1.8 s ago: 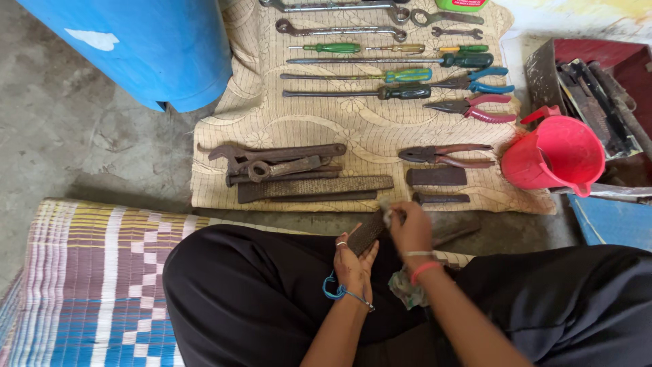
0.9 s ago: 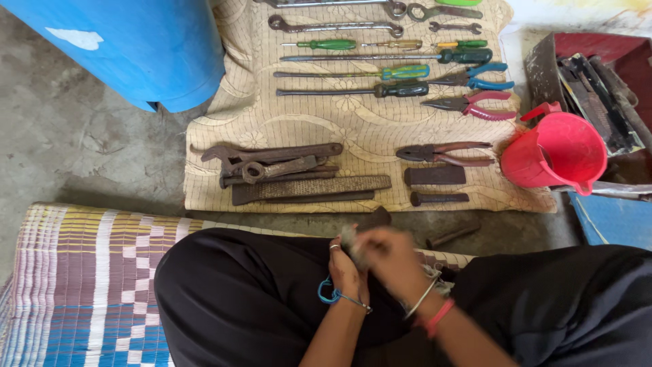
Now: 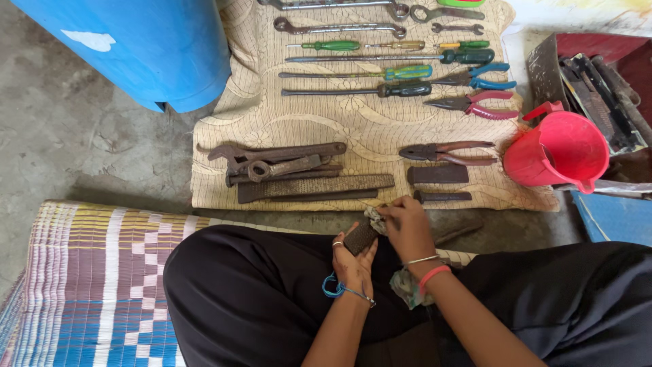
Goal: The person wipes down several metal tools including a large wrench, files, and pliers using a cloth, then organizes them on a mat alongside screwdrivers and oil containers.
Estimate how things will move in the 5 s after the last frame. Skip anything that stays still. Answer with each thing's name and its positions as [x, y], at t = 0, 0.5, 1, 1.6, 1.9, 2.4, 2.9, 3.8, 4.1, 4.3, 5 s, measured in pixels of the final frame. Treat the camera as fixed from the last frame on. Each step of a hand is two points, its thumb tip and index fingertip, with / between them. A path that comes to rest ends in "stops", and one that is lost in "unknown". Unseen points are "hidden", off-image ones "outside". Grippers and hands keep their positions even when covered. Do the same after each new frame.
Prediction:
small grey-green wiping rag: [375, 218] [357, 242] [363, 226] [351, 242] [389, 212] [392, 213] [376, 222] [377, 248] [401, 219] [391, 219] [383, 215]
left hand: [339, 236]/[357, 225] [344, 234]/[359, 223] [340, 235]/[356, 225] [339, 237]/[352, 224] [328, 234]/[357, 225] [318, 237]/[354, 223] [323, 234]/[355, 222] [330, 223]/[344, 212] [325, 226]/[349, 215] [328, 226]/[352, 216] [326, 223]/[357, 216]
right hand: [383, 218]/[380, 210] [372, 251]/[367, 244] [377, 234]/[378, 231] [366, 255]/[364, 248] [392, 210]/[392, 203] [397, 210]/[396, 208] [384, 228]/[381, 224] [382, 252]/[375, 240] [405, 220]/[400, 210] [396, 223]/[395, 215] [393, 219]/[389, 215]

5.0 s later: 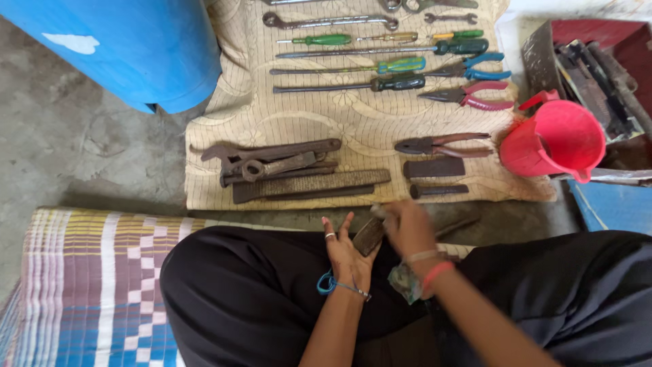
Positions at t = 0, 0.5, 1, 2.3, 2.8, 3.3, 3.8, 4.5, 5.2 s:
small grey-green wiping rag: [379, 212] [385, 211] [396, 208] [375, 226] [393, 208] [397, 210] [379, 226] [410, 204] [387, 216]
crumpled grey-blue rag: [406, 282] [406, 282] [406, 282] [406, 282] [406, 282] [406, 282] [406, 282] [420, 225] [444, 221]
left hand: [323, 222]/[354, 214] [323, 226]/[354, 216] [323, 227]/[353, 217] [315, 226]/[347, 213] [316, 227]/[347, 214] [317, 224]/[345, 214] [363, 231]/[350, 220] [369, 237]/[369, 225] [357, 237]/[365, 231]
right hand: [389, 216]/[385, 212] [393, 214]/[386, 206] [397, 209]/[391, 197] [381, 238]/[378, 228] [396, 213]/[391, 205] [393, 215]/[392, 205] [390, 235]/[379, 226] [422, 218]/[423, 203] [399, 224]/[388, 212]

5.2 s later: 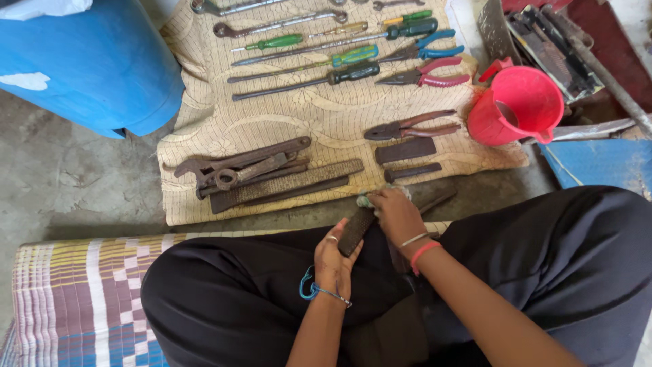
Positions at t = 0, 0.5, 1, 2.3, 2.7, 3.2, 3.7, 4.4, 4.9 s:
flat rusty metal file: [356, 230] [352, 228] [357, 219] [352, 224] [357, 217] [351, 218] [370, 214] [359, 208] [354, 216]
small grey-green wiping rag: [365, 201] [360, 197] [343, 234] [369, 190] [338, 236] [357, 213] [391, 170] [350, 223] [350, 207]
left hand: [337, 226]/[346, 219] [314, 220]/[341, 215] [310, 219]/[336, 211] [308, 221]/[333, 213] [307, 220]/[332, 211] [313, 209]/[339, 197] [352, 209]/[379, 221] [321, 218]/[338, 214] [319, 210]/[360, 214]
right hand: [377, 208]/[365, 197] [368, 208]/[364, 199] [358, 232]/[353, 229] [375, 198]/[366, 191] [348, 258]/[332, 244] [366, 222]/[360, 201] [381, 173]/[381, 166] [365, 240]/[358, 230] [362, 218]/[357, 207]

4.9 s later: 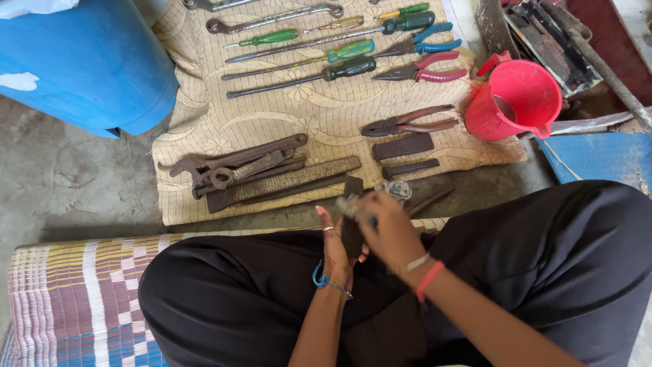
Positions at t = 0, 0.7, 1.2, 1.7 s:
small grey-green wiping rag: [348, 207] [342, 223] [339, 202] [352, 195]
left hand: [317, 210]/[359, 214] [303, 222]/[342, 211] [320, 216]/[341, 209] [338, 215]/[354, 211]
right hand: [361, 218]/[355, 207] [356, 235]/[353, 221] [339, 196]/[338, 190] [352, 205]/[352, 194]

